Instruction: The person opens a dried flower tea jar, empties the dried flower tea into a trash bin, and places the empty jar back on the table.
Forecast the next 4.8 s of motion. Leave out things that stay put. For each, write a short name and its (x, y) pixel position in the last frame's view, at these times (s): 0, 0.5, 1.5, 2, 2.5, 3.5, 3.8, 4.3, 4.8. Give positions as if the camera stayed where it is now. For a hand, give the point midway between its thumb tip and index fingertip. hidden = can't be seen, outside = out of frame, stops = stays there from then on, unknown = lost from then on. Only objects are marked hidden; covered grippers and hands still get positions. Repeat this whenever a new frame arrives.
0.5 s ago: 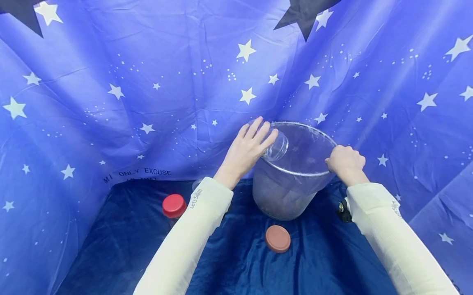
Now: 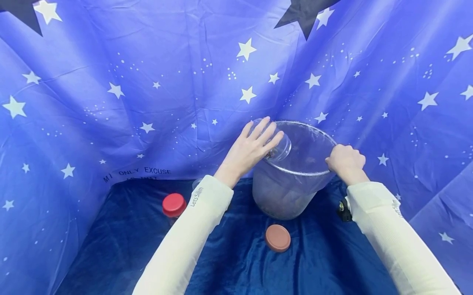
clear wide-mouth plastic jar: (271, 142) (273, 142) (261, 141) (259, 141) (258, 141) (259, 138) stops
left hand: (276, 136) (281, 138) (261, 142) (262, 142) (256, 144) (256, 131) (259, 127) stops

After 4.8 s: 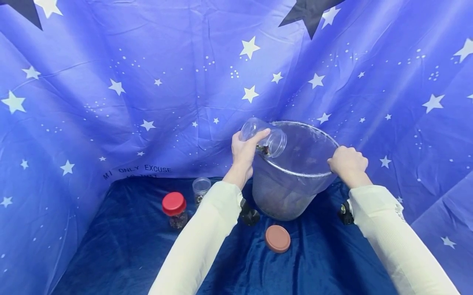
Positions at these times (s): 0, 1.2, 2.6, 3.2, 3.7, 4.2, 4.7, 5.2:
clear wide-mouth plastic jar: (264, 138) (270, 140) (282, 140) (283, 141) (279, 141) (272, 140) (268, 141) (265, 143)
left hand: (263, 129) (274, 131) (290, 135) (289, 138) (282, 138) (278, 133) (270, 134) (263, 137)

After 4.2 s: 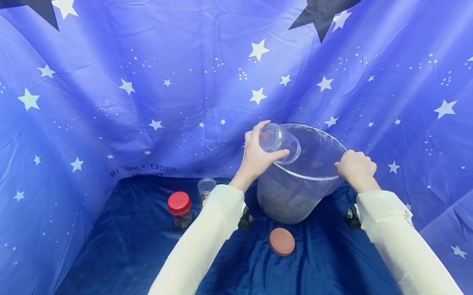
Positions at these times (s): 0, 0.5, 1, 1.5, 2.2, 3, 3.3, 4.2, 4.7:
clear wide-mouth plastic jar: (279, 143) (276, 143) (272, 145) (271, 145) (267, 149) (265, 154) (265, 155) (256, 160) (246, 164)
left hand: (286, 136) (278, 137) (270, 139) (268, 145) (270, 149) (270, 154) (270, 155) (259, 160) (249, 166)

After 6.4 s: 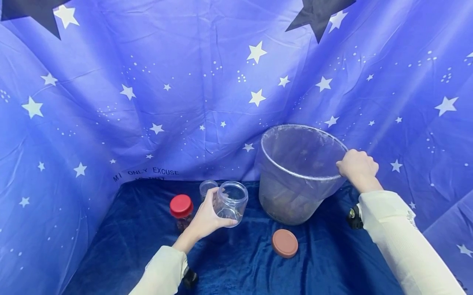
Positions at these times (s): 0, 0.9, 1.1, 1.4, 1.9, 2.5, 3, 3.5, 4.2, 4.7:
clear wide-mouth plastic jar: (231, 203) (224, 219) (224, 224) (225, 225) (224, 227) (219, 227) (218, 231) (217, 234) stops
left hand: (235, 206) (229, 222) (229, 225) (230, 227) (229, 229) (225, 230) (223, 235) (222, 238) stops

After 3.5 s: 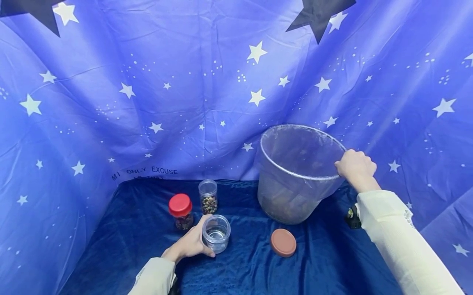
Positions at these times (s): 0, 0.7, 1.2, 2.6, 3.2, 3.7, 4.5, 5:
left hand: (221, 238) (220, 238) (220, 239) (220, 232) (222, 217) (222, 210) (207, 191) (189, 188)
right hand: (350, 163) (351, 165) (354, 165) (356, 159) (349, 146) (324, 151) (293, 156) (271, 156)

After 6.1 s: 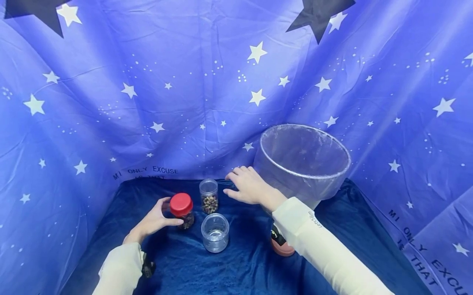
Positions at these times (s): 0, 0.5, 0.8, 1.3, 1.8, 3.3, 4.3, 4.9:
red-lidded jar of dried flower tea: (183, 211) (182, 211) (182, 210) (185, 211) (187, 209) (193, 206) (206, 197) (217, 197)
left hand: (181, 211) (185, 218) (189, 216) (190, 215) (190, 214) (198, 211) (210, 202) (221, 203)
right hand: (231, 186) (223, 203) (219, 208) (216, 210) (212, 210) (205, 204) (219, 191) (230, 187)

